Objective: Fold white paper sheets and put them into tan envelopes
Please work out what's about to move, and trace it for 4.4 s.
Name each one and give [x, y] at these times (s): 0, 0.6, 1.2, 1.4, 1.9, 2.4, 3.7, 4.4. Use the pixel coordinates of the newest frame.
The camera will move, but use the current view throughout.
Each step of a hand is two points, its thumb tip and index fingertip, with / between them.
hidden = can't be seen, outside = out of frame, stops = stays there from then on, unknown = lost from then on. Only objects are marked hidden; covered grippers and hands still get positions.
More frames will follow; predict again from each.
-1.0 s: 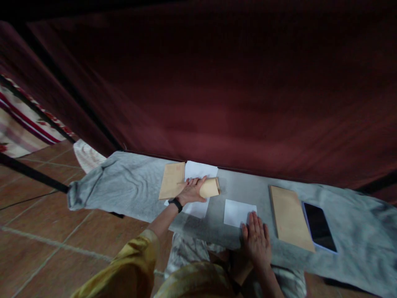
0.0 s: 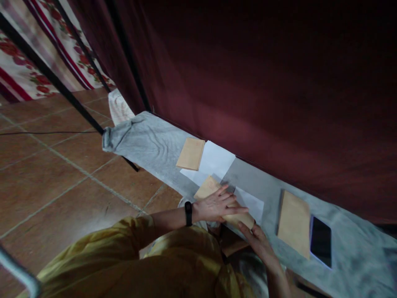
tan envelope: [225, 204] [233, 214] [219, 192] [213, 184] [211, 187] [211, 187] [213, 189] [226, 194]
folded white paper: [249, 205] [249, 205] [249, 205] [249, 205] [249, 202] [260, 195] [246, 202] [244, 197]
left hand: [226, 220]/[247, 210] [224, 212]/[245, 211] [218, 204]/[236, 189] [213, 194]/[225, 175] [211, 197]/[224, 178] [211, 198]/[223, 178] [212, 201]/[225, 180] [221, 207]/[236, 185]
right hand: [239, 224]/[236, 220] [248, 237]/[246, 230] [249, 214]/[242, 205] [262, 212]/[265, 209] [257, 211]/[261, 210] [269, 207]/[267, 206] [255, 210]/[252, 212] [241, 203]/[237, 206]

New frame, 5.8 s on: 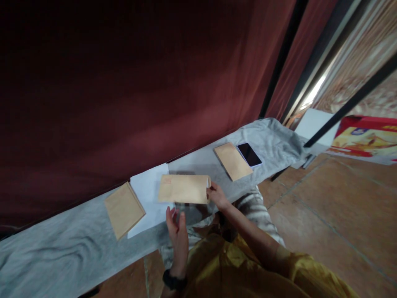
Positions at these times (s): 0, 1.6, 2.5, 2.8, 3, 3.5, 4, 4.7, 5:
left hand: [181, 213]/[170, 206] [186, 189]/[183, 180] [186, 204]/[187, 196] [186, 203]/[185, 197] [185, 205]/[186, 198] [192, 190]/[193, 181] [201, 170]/[199, 161] [195, 186]/[193, 178] [184, 187]/[183, 179]

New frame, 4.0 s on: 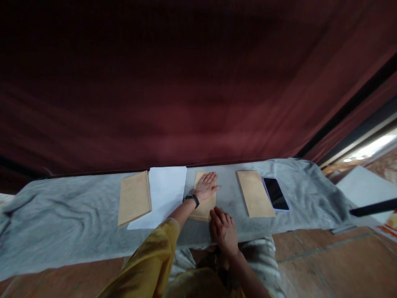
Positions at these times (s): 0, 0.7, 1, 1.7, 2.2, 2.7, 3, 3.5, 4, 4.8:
left hand: [219, 188]/[219, 178] [207, 204]/[208, 193] [197, 199]/[198, 190] [217, 195]/[216, 184] [216, 205]/[219, 194] [215, 234]/[220, 216] [213, 235]/[219, 222] [212, 233]/[217, 226] [209, 226]/[216, 220] [218, 198]/[218, 188]
right hand: [215, 223]/[210, 211] [216, 225]/[210, 217] [218, 224]/[211, 218] [217, 225]/[212, 214] [216, 225]/[212, 216] [222, 214]/[216, 206] [213, 199]/[210, 190] [216, 215]/[211, 203] [220, 233]/[214, 219] [214, 239]/[209, 223]

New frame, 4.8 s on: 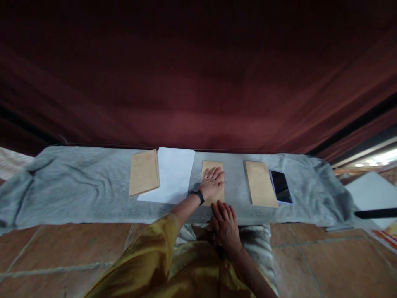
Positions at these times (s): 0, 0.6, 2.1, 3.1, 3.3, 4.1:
left hand: [223, 183]/[224, 173] [207, 200]/[206, 187] [208, 200]/[208, 191] [226, 177]/[227, 167] [226, 181]/[226, 169] [222, 202]/[226, 189]
right hand: [216, 218]/[213, 204] [214, 216]/[212, 203] [219, 205]/[215, 206] [216, 213]/[214, 199] stops

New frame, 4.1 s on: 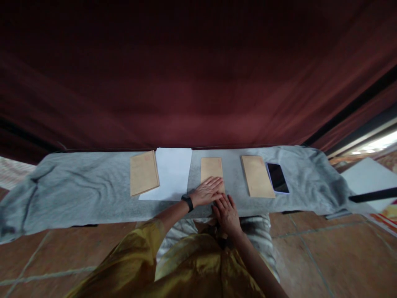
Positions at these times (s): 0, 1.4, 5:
tan envelope: [212, 179] [212, 181] [260, 177]
left hand: [221, 196]/[224, 184] [213, 222]/[217, 201] [211, 212]/[216, 212]
right hand: [215, 207]/[213, 198] [210, 174]/[215, 165] [261, 195]/[260, 199]

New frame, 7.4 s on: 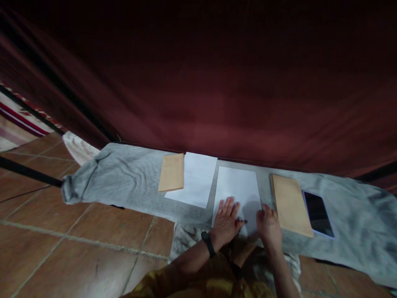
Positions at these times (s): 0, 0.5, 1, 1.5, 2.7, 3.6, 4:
left hand: [245, 224]/[239, 205] [235, 206]/[236, 193] [229, 195]/[224, 184] [254, 194]/[249, 182] [233, 181]/[230, 171] [237, 200]/[236, 190] [235, 216]/[230, 199]
right hand: [259, 211]/[260, 204] [235, 199]/[232, 190] [244, 199]/[253, 189] [248, 203]/[252, 190] [245, 182]/[250, 175] [241, 205]/[246, 194] [244, 206]/[249, 196]

